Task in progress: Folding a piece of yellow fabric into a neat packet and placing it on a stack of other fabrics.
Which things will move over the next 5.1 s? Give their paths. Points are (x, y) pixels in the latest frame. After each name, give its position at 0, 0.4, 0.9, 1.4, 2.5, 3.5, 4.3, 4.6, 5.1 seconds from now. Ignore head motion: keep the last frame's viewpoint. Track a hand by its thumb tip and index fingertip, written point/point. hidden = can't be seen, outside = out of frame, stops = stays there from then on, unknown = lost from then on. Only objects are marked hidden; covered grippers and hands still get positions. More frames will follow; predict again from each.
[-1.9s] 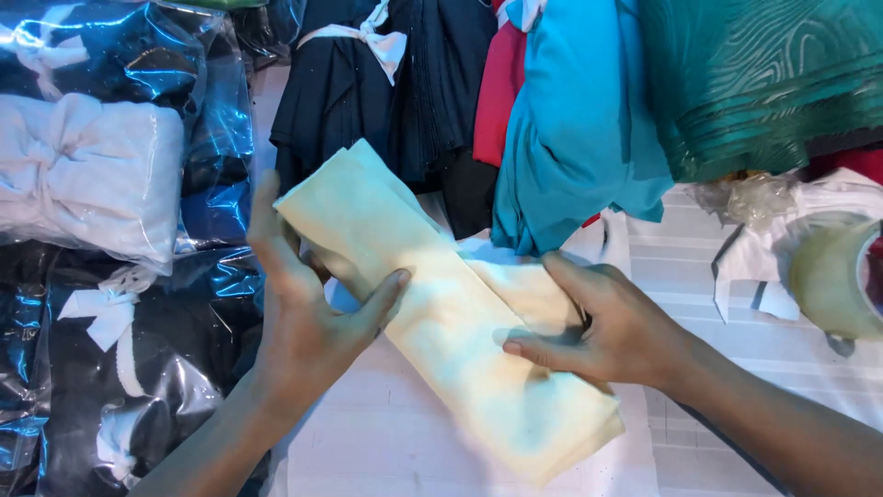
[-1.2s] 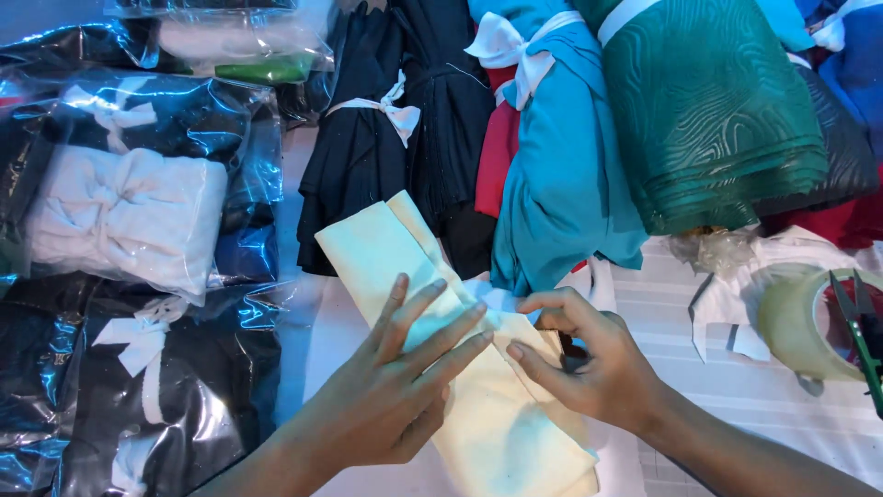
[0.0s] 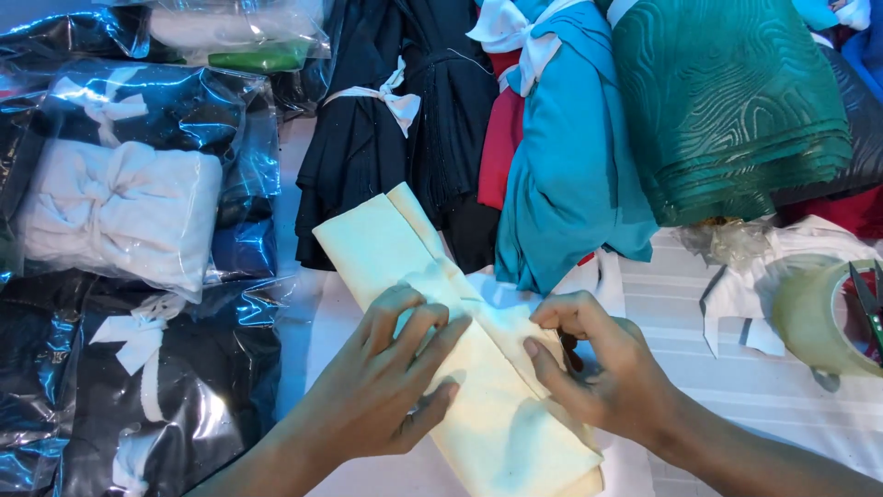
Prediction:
pale yellow fabric: (466, 345) (466, 348) (466, 346) (464, 346) (460, 346) (447, 350) stops
left hand: (461, 391)/(469, 320) (454, 376)/(467, 311) (448, 382)/(448, 371) (457, 391)/(466, 377) (451, 364)/(447, 345) (366, 285)/(360, 260) (336, 246)/(327, 223) (416, 314)/(424, 281) (471, 392)/(490, 305)
right hand: (528, 358)/(535, 322) (521, 359)/(530, 309) (506, 409)/(501, 362) (506, 398)/(505, 383) (507, 458)/(510, 426) (510, 436)/(542, 435) (509, 434)/(555, 438) (506, 417)/(537, 411) (518, 443)/(497, 418)

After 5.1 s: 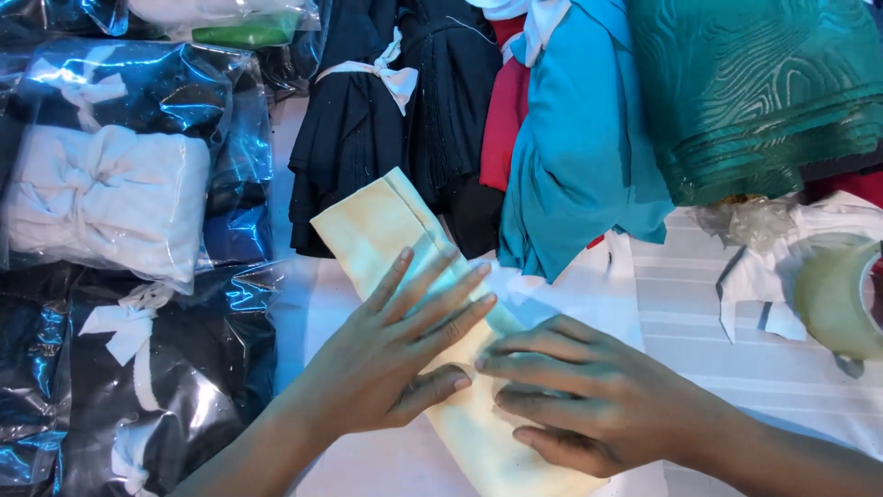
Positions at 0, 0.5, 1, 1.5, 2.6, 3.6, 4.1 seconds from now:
pale yellow fabric: (453, 338) (465, 334) (478, 326) (503, 344) (495, 320) (479, 310) (488, 310)
left hand: (473, 380)/(492, 290) (452, 462)/(474, 344) (440, 376)/(471, 331) (454, 442)/(478, 364) (467, 392)/(489, 346) (496, 405)/(476, 283) (495, 417)/(476, 284)
right hand: (521, 431)/(500, 406) (532, 377)/(497, 343) (527, 386)/(493, 272) (519, 388)/(492, 327) (541, 318)/(556, 240) (496, 372)/(477, 273) (513, 351)/(560, 299)

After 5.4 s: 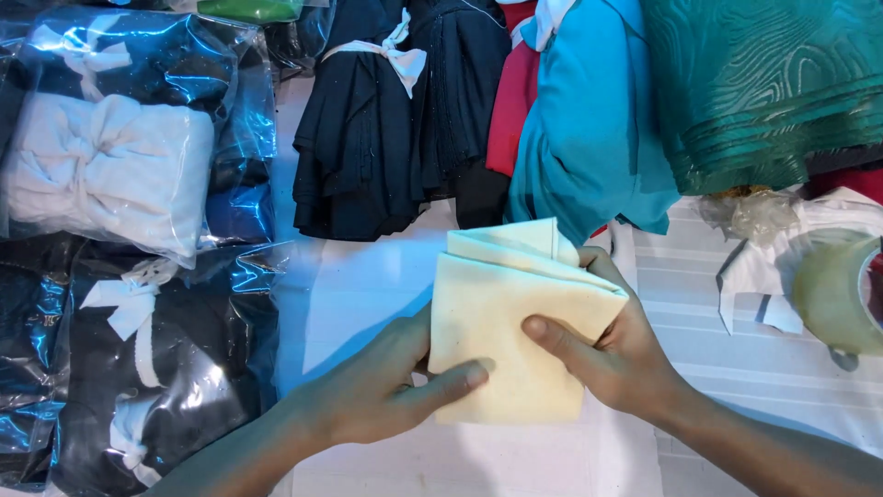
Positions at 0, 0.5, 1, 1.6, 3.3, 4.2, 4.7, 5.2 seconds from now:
pale yellow fabric: (517, 324) (517, 313) (502, 298) (501, 281) (383, 96) (326, 38) stops
green patterned fabric bundle: (770, 66) (770, 66) (770, 66) (770, 66) (770, 66) (733, 37) outside outside
left hand: (491, 371)/(503, 289) (486, 368)/(495, 285) (458, 313)/(479, 262) (424, 286)/(403, 241) (472, 363)/(442, 330) (473, 361)/(434, 345) (477, 356)/(441, 339) (474, 363)/(442, 338)
right hand: (533, 322)/(542, 262) (543, 301)/(548, 250) (534, 330)/(530, 255) (556, 286)/(599, 207) (438, 76)/(433, 34) (642, 35)/outside unknown

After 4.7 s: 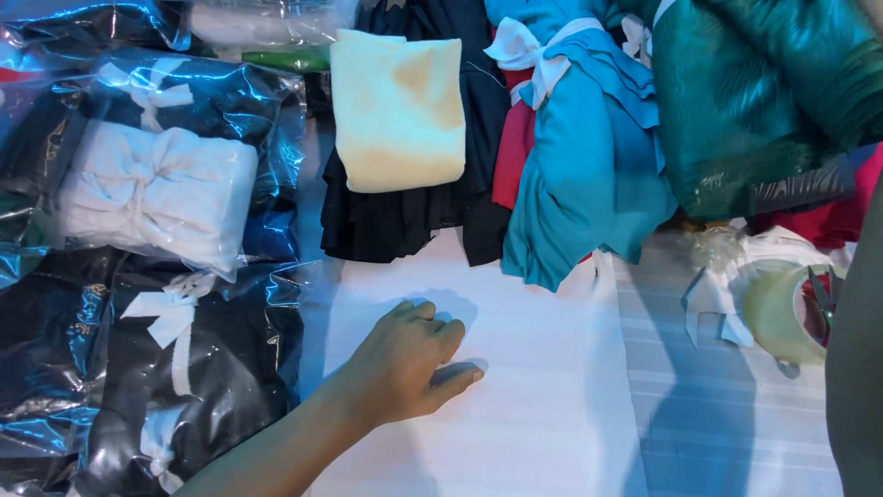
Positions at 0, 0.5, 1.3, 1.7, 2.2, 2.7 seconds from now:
green patterned fabric bundle: (642, 84) (594, 51) (458, 109) stops
black fabric bundle with white tie: hidden hidden (661, 47) (657, 64) (705, 104) (866, 100)

